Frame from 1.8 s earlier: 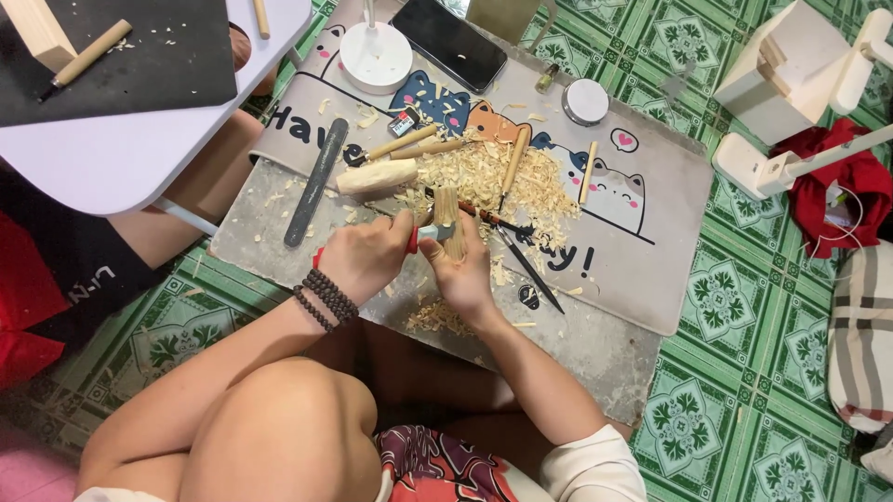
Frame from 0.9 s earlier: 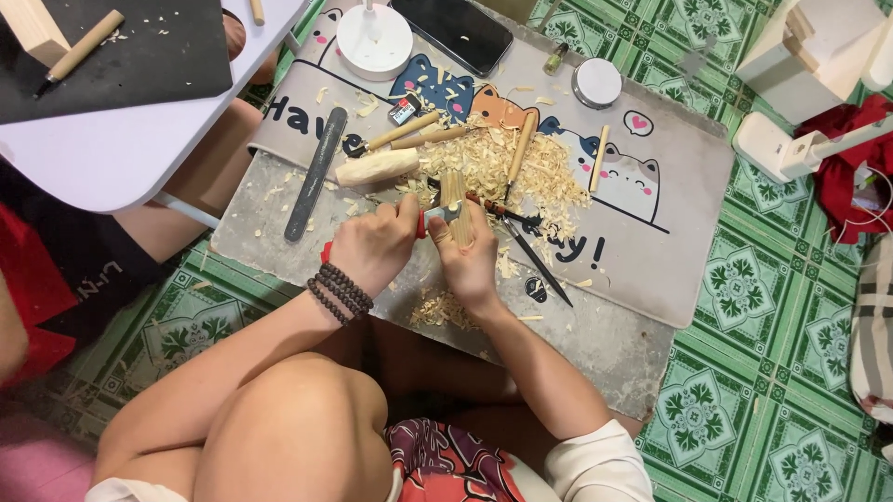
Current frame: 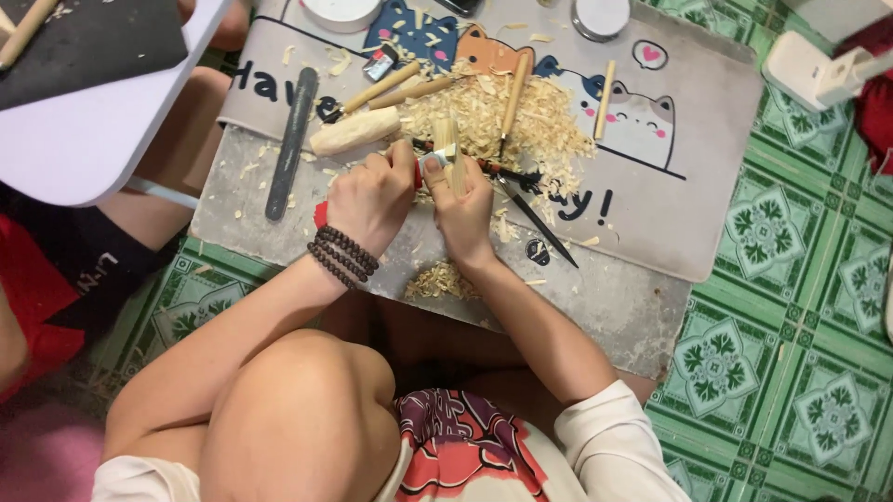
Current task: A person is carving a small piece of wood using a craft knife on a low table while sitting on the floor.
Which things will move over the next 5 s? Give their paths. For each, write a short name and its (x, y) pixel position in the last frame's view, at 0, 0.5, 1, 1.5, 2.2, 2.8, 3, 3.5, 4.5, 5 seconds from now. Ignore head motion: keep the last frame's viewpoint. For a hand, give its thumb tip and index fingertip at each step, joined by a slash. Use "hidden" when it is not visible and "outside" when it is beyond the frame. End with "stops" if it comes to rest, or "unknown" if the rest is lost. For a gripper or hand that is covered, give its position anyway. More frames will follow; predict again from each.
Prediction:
red-handled craft knife: (417, 173) (399, 176) (382, 192) (380, 183) (390, 191) (389, 184) (390, 177) (385, 190) (380, 196) (371, 160)
small tan wooden block: (449, 153) (449, 164) (430, 171) (417, 162) (428, 172) (427, 174) (430, 180) (431, 173) (419, 180) (411, 191)
left hand: (386, 161)/(389, 170) (402, 192)/(381, 178) (406, 195)/(380, 204) (394, 189)/(364, 192) (395, 216)/(373, 193) (391, 183)/(367, 190) (366, 179)/(366, 183) (388, 209)/(370, 187) (379, 209)/(359, 196) (356, 171)/(347, 168)
right hand: (428, 157)/(438, 182) (406, 181)/(422, 145) (410, 206)/(413, 146) (396, 194)/(397, 161) (386, 202)/(412, 139) (395, 180)/(408, 173) (401, 176)/(409, 185) (404, 196)/(418, 156) (382, 199)/(400, 167) (382, 198)/(392, 196)

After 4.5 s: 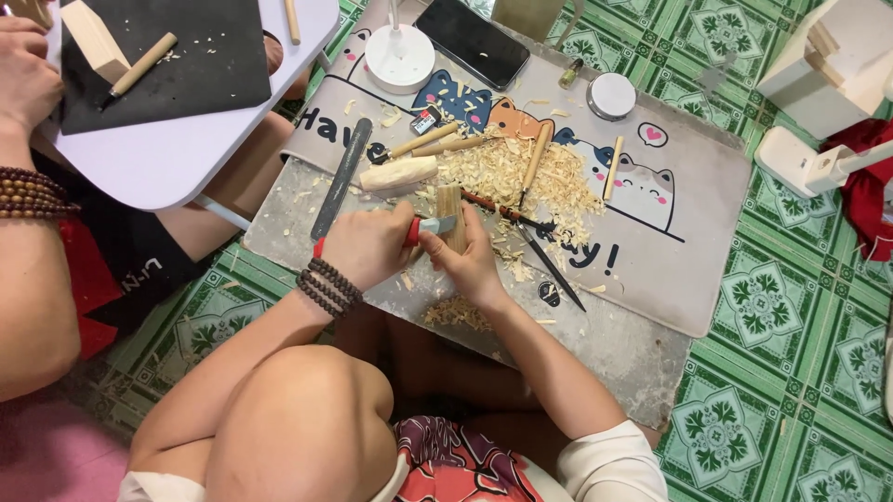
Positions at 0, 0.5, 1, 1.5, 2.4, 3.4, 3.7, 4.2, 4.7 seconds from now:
red-handled craft knife: (414, 230) (411, 199) (406, 217) (418, 243) (418, 240) (418, 237) (423, 232) (431, 226) (414, 229)
small tan wooden block: (451, 219) (443, 228) (458, 217) (457, 216) (460, 215) (456, 215) (460, 212) (471, 209) (457, 207)
left hand: (412, 242)/(396, 228) (396, 207)/(390, 203) (407, 232)/(394, 221) (412, 257)/(410, 240) (414, 253)/(402, 238) (411, 251)/(402, 237) (413, 245)/(402, 233) (422, 234)/(410, 223) (417, 245)/(412, 236)
right hand: (418, 232)/(435, 207) (417, 231)/(425, 231) (463, 205)/(442, 190) (425, 251)/(439, 195) (425, 234)/(440, 203) (423, 231)/(440, 200) (427, 221)/(440, 221) (445, 210)/(456, 220) (426, 237)/(450, 190)

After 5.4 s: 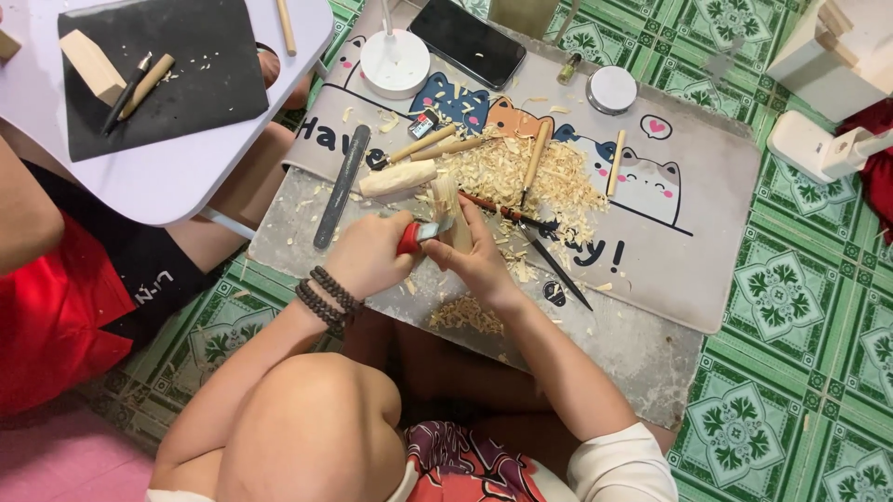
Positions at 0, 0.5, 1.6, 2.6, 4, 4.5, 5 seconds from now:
red-handled craft knife: (409, 238) (416, 232) (406, 217) (422, 230) (416, 243) (419, 245) (425, 236)
left hand: (412, 255)/(405, 240) (414, 250)/(401, 227) (409, 228)/(393, 221) (415, 244)/(402, 229) (411, 258)/(403, 240) (414, 262)/(406, 242) (416, 245)/(405, 236)
right hand: (424, 245)/(442, 192) (423, 237)/(440, 201) (437, 222)/(448, 214) (430, 225)/(433, 227) (439, 250)/(441, 194) (424, 246)/(434, 205) (432, 226)/(434, 220)

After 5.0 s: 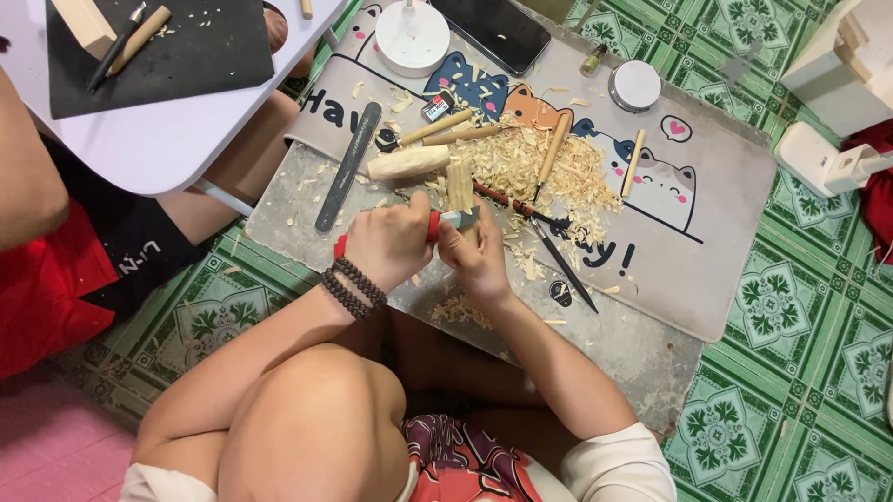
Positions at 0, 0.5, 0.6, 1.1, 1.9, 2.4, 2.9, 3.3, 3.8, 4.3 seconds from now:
red-handled craft knife: (433, 226) (435, 213) (431, 218) (420, 235) (421, 240) (424, 224) (428, 237) (432, 229) (442, 224) (434, 224)
small tan wooden block: (462, 199) (470, 205) (470, 206) (460, 208) (464, 209) (468, 211) (470, 208) (475, 206) (483, 201) (479, 199)
left hand: (423, 235)/(412, 224) (423, 223)/(413, 211) (426, 235)/(418, 219) (414, 252)/(406, 232) (413, 251)/(409, 238) (419, 241)/(407, 224) (421, 250)/(411, 236) (419, 242)/(411, 229) (427, 232)/(420, 222) (428, 241)/(427, 224)
right hand: (444, 217)/(446, 211) (452, 212)/(455, 212) (451, 217)/(454, 210) (429, 239)/(442, 202) (431, 242)/(446, 191) (441, 223)/(443, 206) (428, 237)/(450, 200) (441, 217)/(452, 207) (454, 208)/(463, 214) (448, 224)/(460, 204)

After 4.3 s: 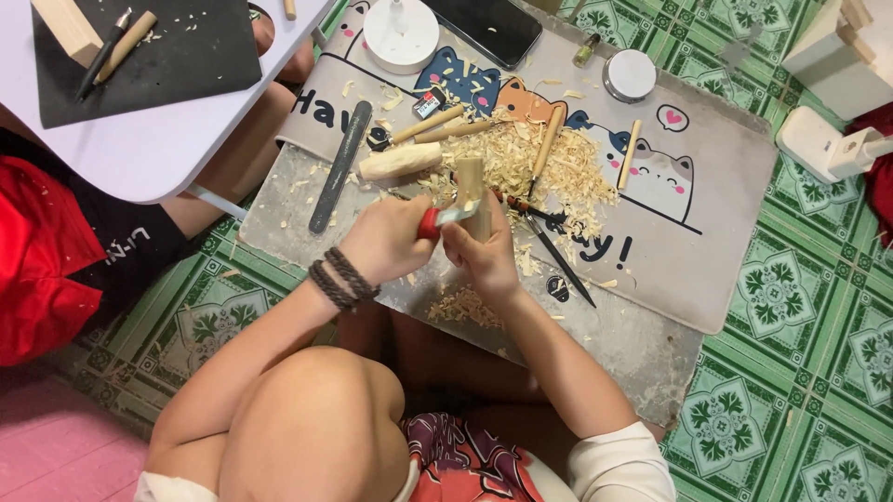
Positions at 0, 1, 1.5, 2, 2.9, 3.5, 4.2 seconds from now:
red-handled craft knife: (430, 223) (424, 230) (426, 211) (421, 231) (421, 229) (436, 214) (399, 175)
small tan wooden block: (473, 197) (464, 204) (461, 211) (466, 209) (462, 210) (475, 208) (484, 214)
left hand: (425, 240)/(423, 223) (418, 241)/(404, 230) (423, 218)/(407, 211) (419, 248)/(410, 230) (416, 243)/(405, 230) (426, 209)/(415, 211) (429, 199)/(404, 177)
right hand: (442, 222)/(454, 202) (430, 239)/(455, 186) (435, 217)/(440, 209) (438, 228)/(458, 193) (429, 224)/(445, 203) (453, 203)/(459, 206) (485, 216)/(463, 193)

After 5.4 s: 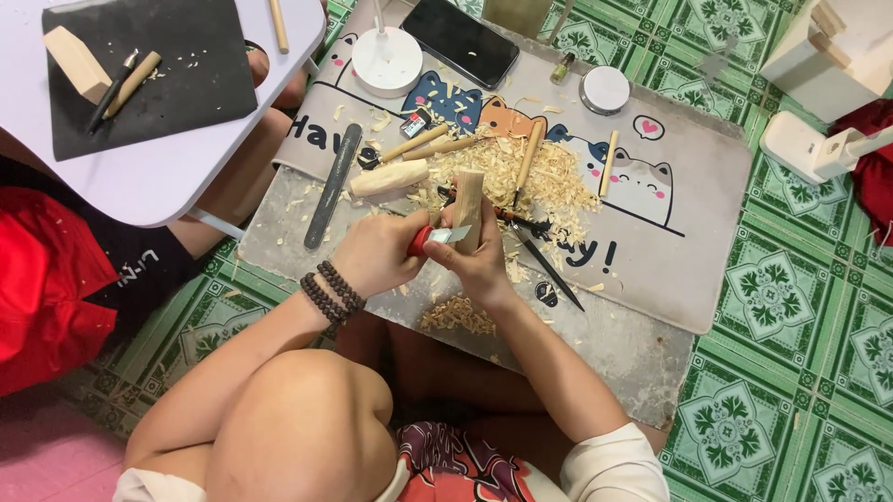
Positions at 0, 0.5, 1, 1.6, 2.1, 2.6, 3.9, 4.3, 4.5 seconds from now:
red-handled craft knife: (421, 240) (428, 233) (425, 225) (438, 230) (442, 229) (458, 213) hidden (458, 155) (455, 164)
small tan wooden block: (467, 211) (470, 213) (478, 210) (484, 210) (487, 208) (499, 204) (479, 218) (509, 141) (504, 122)
left hand: (419, 251)/(420, 234) (422, 243)/(414, 231) (430, 235)/(421, 225) (432, 239)/(429, 224) (440, 232)/(425, 224) (450, 214)/(441, 208) outside/(174, 12) (479, 177)/(457, 152) (468, 181)/(451, 155)
right hand: (423, 241)/(455, 185) (439, 230)/(460, 195) (443, 224)/(461, 195) (440, 230)/(467, 193) (449, 224)/(477, 191) (474, 206)/(480, 190) (498, 198)/(454, 192) (480, 196)/(504, 106) (465, 178)/(503, 81)

